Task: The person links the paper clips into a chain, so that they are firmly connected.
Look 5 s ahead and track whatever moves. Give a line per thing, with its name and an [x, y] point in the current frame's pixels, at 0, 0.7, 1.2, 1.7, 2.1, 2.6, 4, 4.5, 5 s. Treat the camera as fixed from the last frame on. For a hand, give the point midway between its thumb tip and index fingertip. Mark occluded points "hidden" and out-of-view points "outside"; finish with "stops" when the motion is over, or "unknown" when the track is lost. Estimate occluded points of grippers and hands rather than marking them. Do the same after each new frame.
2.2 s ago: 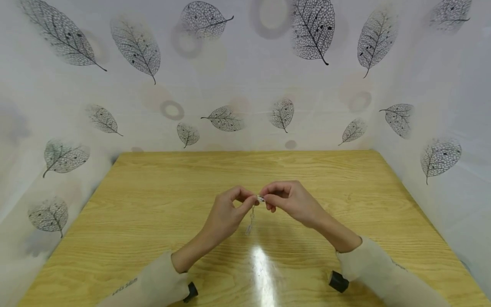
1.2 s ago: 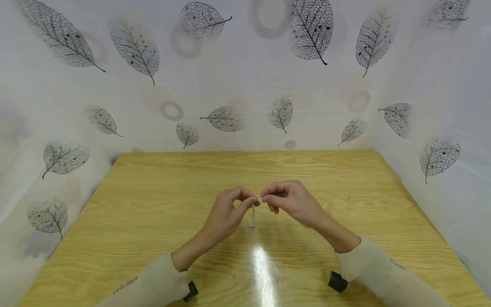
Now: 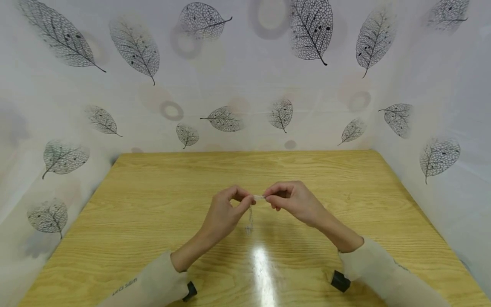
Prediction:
paper clip chain: [251, 217] [251, 219] [250, 222] [250, 225] [257, 218] [251, 223] [229, 222] [227, 225] [227, 226]
left hand: [253, 200] [255, 203] [257, 206] [261, 204] [262, 200] [259, 200] [237, 197] [235, 201] [235, 201]
right hand: [265, 199] [268, 195] [266, 196] [265, 196] [263, 196] [264, 194] [249, 195] [241, 194] [240, 197]

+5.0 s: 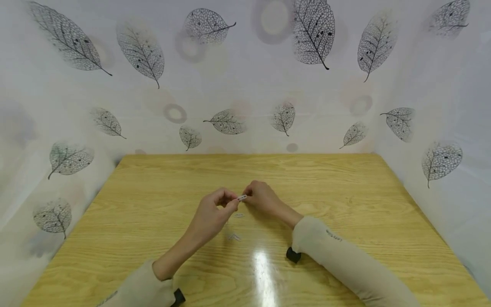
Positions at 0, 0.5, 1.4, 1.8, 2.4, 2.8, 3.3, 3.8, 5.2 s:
paper clip chain: [229, 228] [232, 229] [237, 229] [240, 229] [240, 229] [242, 229] [241, 233] [244, 234] [249, 230]
silver paper clip: [245, 194] [254, 191] [259, 197] [259, 199] [261, 199] [263, 197] [265, 199] [264, 201] [262, 203]
left hand: [237, 203] [242, 204] [251, 205] [253, 206] [251, 206] [252, 206] [258, 212] [262, 206] [259, 207]
right hand: [242, 199] [257, 192] [262, 196] [261, 197] [264, 198] [267, 196] [268, 197] [266, 199] [264, 201]

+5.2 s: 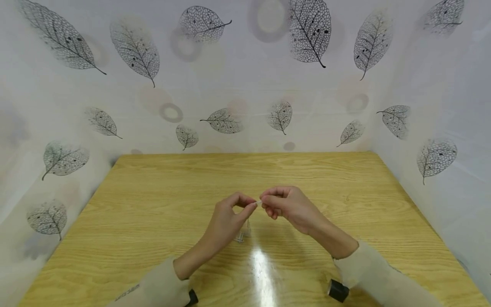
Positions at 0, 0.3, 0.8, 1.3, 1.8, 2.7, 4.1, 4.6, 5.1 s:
paper clip chain: [246, 229] [243, 227] [238, 226] [236, 226] [236, 226] [238, 225] [244, 227] stops
silver paper clip: hidden hidden hidden hidden [239, 216] [261, 200] [257, 198] [259, 194] [262, 191]
left hand: [256, 206] [249, 204] [244, 202] [241, 202] [241, 201] [244, 200] [253, 204] [251, 202] [254, 199]
right hand: [261, 200] [258, 198] [245, 209] [239, 215] [240, 216] [265, 202] [258, 195] [263, 192] [267, 188]

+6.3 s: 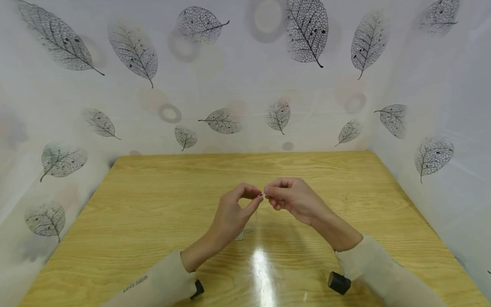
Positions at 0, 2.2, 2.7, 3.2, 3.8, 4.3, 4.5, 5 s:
paper clip chain: [252, 225] [237, 215] [230, 208] [230, 210] [238, 215] [240, 217] stops
silver paper clip: hidden hidden [234, 204] [263, 179] [266, 179] [263, 183] [262, 184] [259, 188]
left hand: [262, 197] [243, 186] [233, 177] [238, 179] [248, 187] [250, 190] stops
right hand: [265, 192] [225, 198] [235, 204] [265, 182] [271, 180] [268, 184] [265, 184] [264, 187]

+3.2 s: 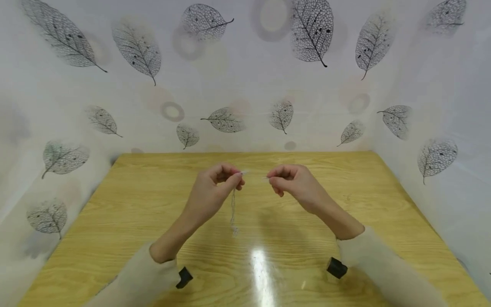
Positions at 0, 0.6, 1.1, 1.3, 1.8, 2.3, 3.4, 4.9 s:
paper clip chain: [233, 209] [241, 214] [243, 216] [244, 218] [244, 219] [245, 220] [254, 219] [251, 198]
silver paper clip: [266, 178] [269, 179] [267, 182] [265, 184] [263, 188] [268, 188] [267, 192] hidden
left hand: [242, 178] [251, 186] [254, 189] [256, 191] [256, 192] [257, 195] [265, 194] [256, 161]
right hand: [268, 181] [275, 180] [272, 184] [269, 184] [267, 186] [272, 187] [268, 190] [259, 210]

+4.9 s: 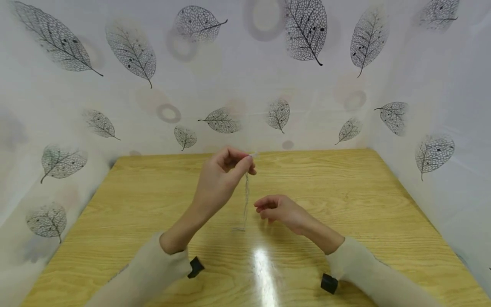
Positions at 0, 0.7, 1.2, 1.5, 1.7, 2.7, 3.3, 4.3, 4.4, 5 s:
paper clip chain: [246, 198] [245, 184] [244, 181] [244, 180] [243, 180] [236, 193] [248, 205] [260, 208] [262, 214] [263, 213]
left hand: [251, 161] [249, 146] [247, 143] [245, 142] [244, 141] [230, 147] [236, 166] [246, 179] [248, 181] [255, 187]
right hand: [257, 210] [250, 220] [244, 223] [242, 226] [243, 229] [263, 213] [277, 200] [277, 188] stops

